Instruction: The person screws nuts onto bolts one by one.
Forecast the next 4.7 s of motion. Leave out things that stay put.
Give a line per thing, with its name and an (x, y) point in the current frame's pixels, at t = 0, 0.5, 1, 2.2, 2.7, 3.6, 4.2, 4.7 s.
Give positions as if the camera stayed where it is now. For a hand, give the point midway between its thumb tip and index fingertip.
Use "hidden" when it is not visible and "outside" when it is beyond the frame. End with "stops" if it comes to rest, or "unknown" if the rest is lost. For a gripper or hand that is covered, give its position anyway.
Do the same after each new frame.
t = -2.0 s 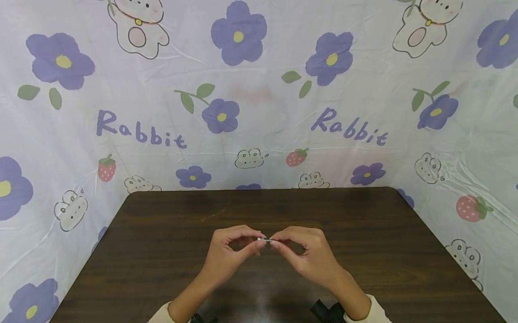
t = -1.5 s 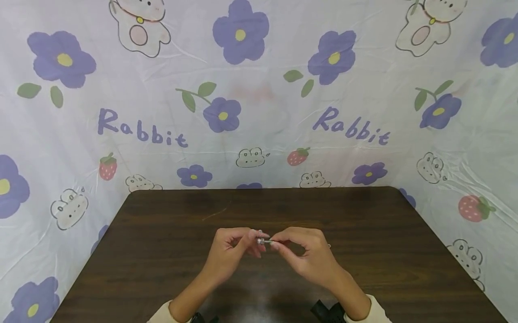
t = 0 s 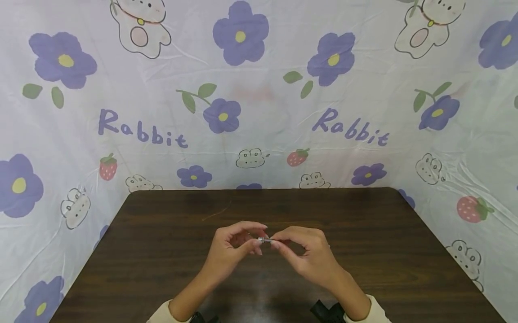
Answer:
large silver bolt: (265, 240) (265, 240) (265, 241) (264, 240) (261, 256) (262, 288) stops
large silver hex nut: (262, 240) (262, 240) (262, 240) (261, 240) (259, 256) (259, 288) stops
left hand: (267, 228) (269, 234) (264, 227) (263, 233) (261, 248) (262, 275) (262, 278) (255, 259)
right hand: (274, 237) (274, 237) (274, 236) (271, 236) (268, 250) (269, 276) (268, 277) (271, 269)

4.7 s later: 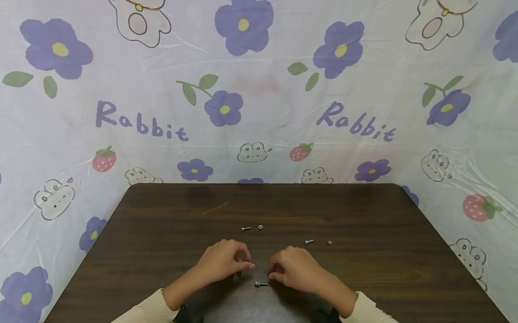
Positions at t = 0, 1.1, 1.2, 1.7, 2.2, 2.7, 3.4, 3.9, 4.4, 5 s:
medium silver bolt: (246, 229) (246, 229) (246, 229) (246, 228) (245, 223) (246, 226) (247, 227) (251, 227) (258, 225) (262, 224)
left hand: (257, 255) (251, 223) (251, 224) (250, 224) (248, 219) (249, 220) (250, 221) (254, 220) (259, 218) (263, 217)
right hand: (273, 265) (266, 222) (266, 220) (265, 222) (262, 224) (262, 224) (265, 221) (269, 219) stops

